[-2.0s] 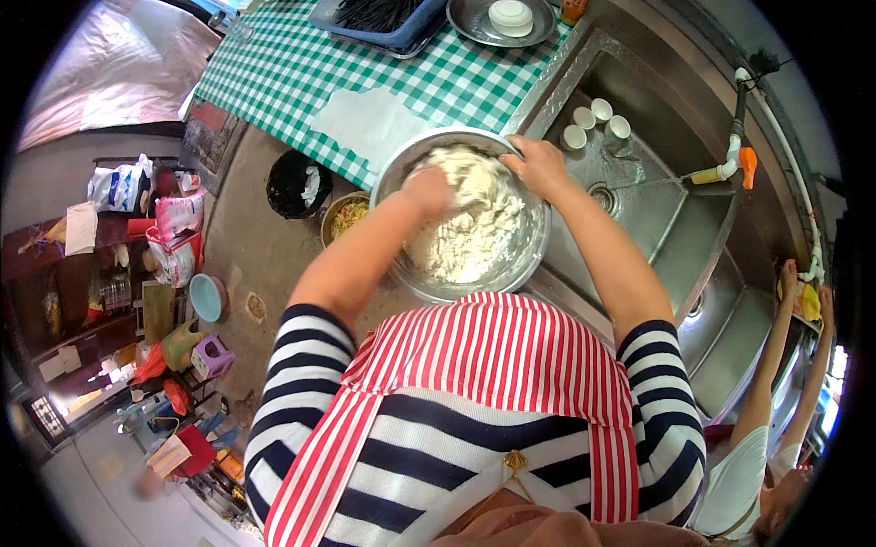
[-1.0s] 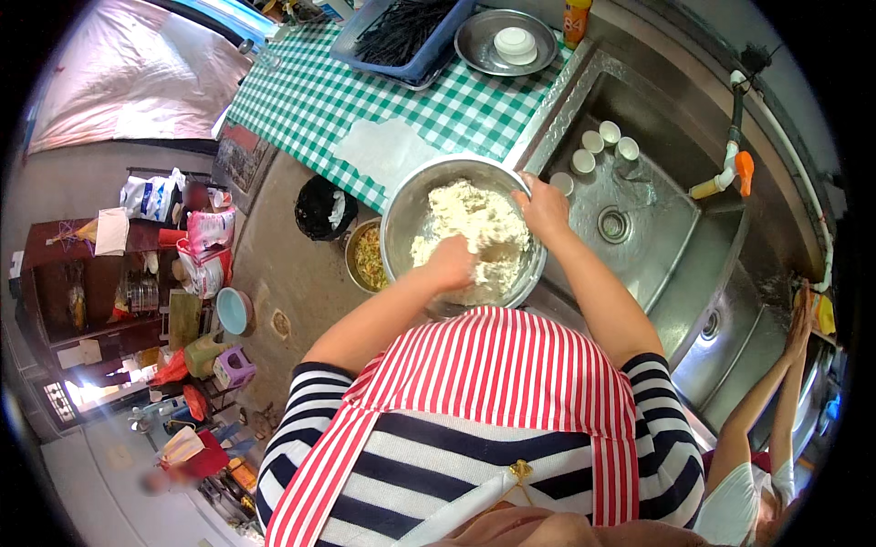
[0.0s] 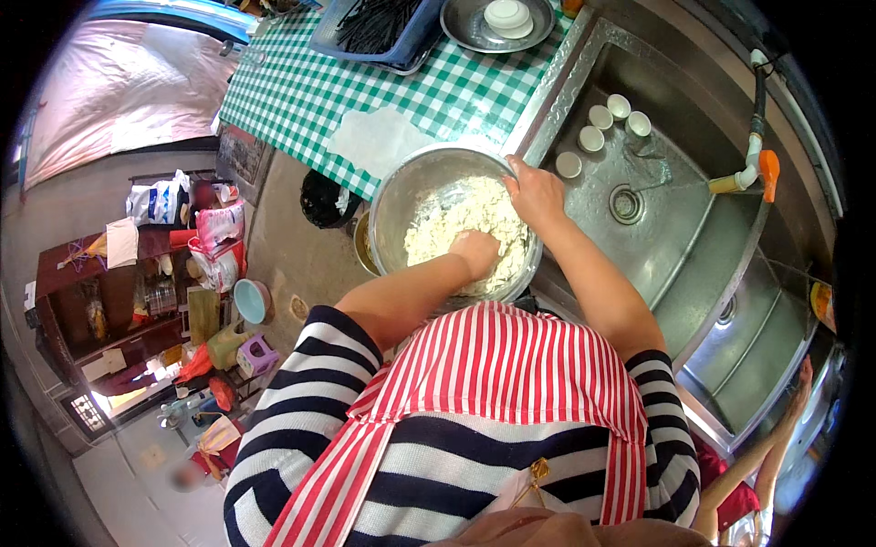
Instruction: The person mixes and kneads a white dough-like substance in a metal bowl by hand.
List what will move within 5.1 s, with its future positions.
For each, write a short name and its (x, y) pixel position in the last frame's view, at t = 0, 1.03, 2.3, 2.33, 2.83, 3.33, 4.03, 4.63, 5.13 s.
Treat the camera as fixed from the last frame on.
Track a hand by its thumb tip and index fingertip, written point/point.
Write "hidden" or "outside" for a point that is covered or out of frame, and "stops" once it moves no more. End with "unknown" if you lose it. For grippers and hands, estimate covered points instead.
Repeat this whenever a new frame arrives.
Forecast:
large metal mixing bowl: (456, 226) (454, 223) (453, 218) (451, 219) (456, 214) (473, 209) (475, 203) stops
white dough: (468, 228) (471, 225) (467, 233) (467, 233) (471, 224) (494, 214) (487, 220) (489, 213) (482, 224)
left hand: (490, 257)/(484, 257) (459, 202)/(451, 203) (448, 269)/(444, 265) (449, 267)/(446, 263) (433, 259)/(434, 254) (491, 205)/(493, 200) (455, 268)/(448, 263) (455, 244)/(448, 243) (479, 252)/(490, 238)
right hand: (507, 178)/(509, 158) (521, 203)/(534, 178) (504, 175)/(508, 156) (503, 175)/(508, 157) (496, 155)/(500, 137) (546, 190)/(556, 171) (541, 170)/(550, 156) (537, 168)/(549, 157) (542, 168)/(555, 154)

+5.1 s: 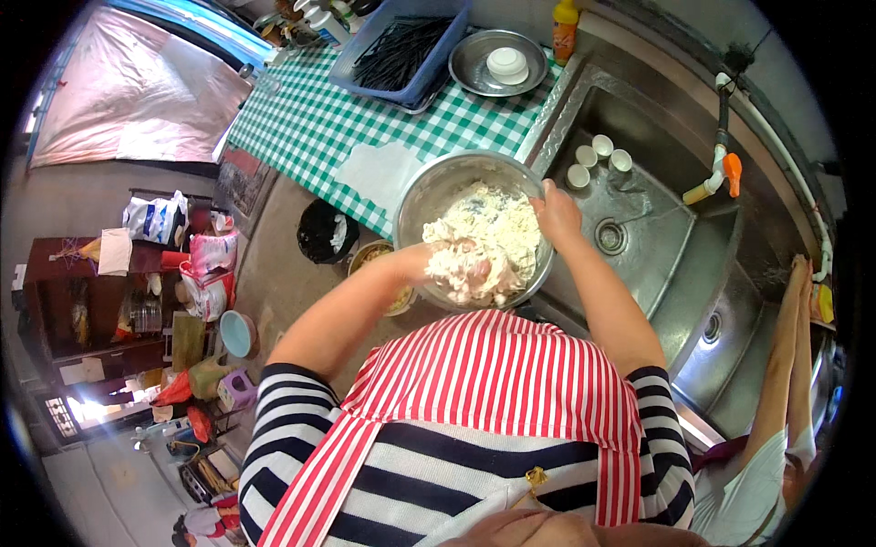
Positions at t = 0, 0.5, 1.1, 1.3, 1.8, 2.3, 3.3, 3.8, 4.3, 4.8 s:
left hand: (481, 268)/(490, 258) (463, 277)/(460, 267) (489, 253)/(479, 227) (463, 255)/(470, 249) (486, 239)/(483, 231) (462, 275)/(464, 269) (489, 254)/(492, 249) (442, 271)/(437, 274) (445, 256)/(443, 251) (463, 266)/(468, 255)
right hand: (534, 200)/(545, 187) (535, 198)/(542, 185) (533, 192)/(538, 178) (524, 182)/(533, 172) (528, 198)/(533, 185) (512, 195)/(519, 184) (519, 197)/(531, 189) (511, 199)/(519, 193) (510, 186)/(521, 179) (525, 270)/(531, 261)

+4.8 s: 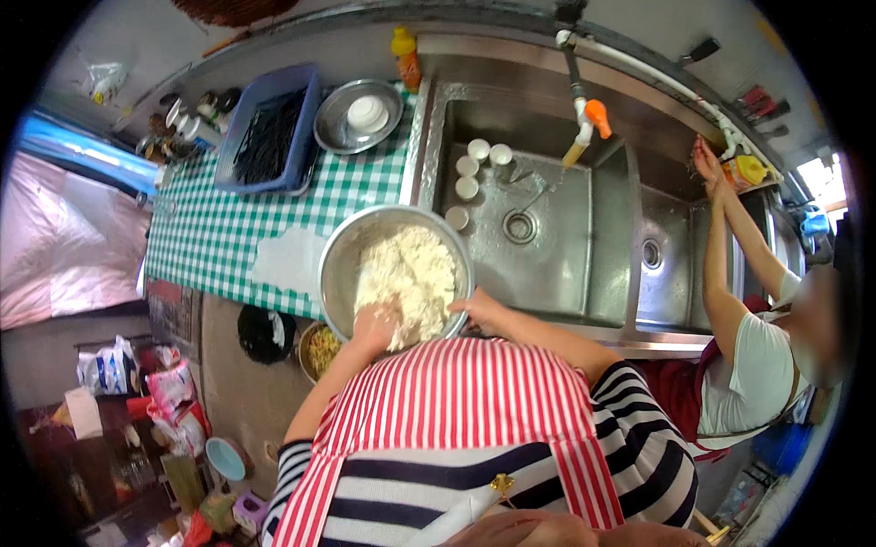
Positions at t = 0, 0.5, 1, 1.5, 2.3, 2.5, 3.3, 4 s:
large metal mixing bowl: (397, 278) (496, 220) (524, 211) (520, 195) (398, 284) (397, 288) (535, 386) (593, 542)
white dough: (408, 282) (503, 222) (530, 215) (527, 202) (408, 280) (407, 286) (543, 395) (588, 537)
orange tap handle: (598, 116) (598, 116) (598, 116) (598, 116) (599, 115) (596, 117) (633, 171) hidden
left hand: (396, 315)/(396, 303) (490, 266)/(492, 250) (506, 256)/(508, 250) (507, 249)/(503, 238) (416, 321)/(418, 312) (417, 320)/(415, 305) (511, 407)/(525, 387) (594, 528)/(594, 525)
right hand: (451, 295)/(455, 284) (553, 238)/(551, 234) (580, 236)/(577, 232) (578, 226)/(572, 220) (589, 130)/(615, 122) (557, 137)/(603, 118) (538, 419)/(543, 408) outside

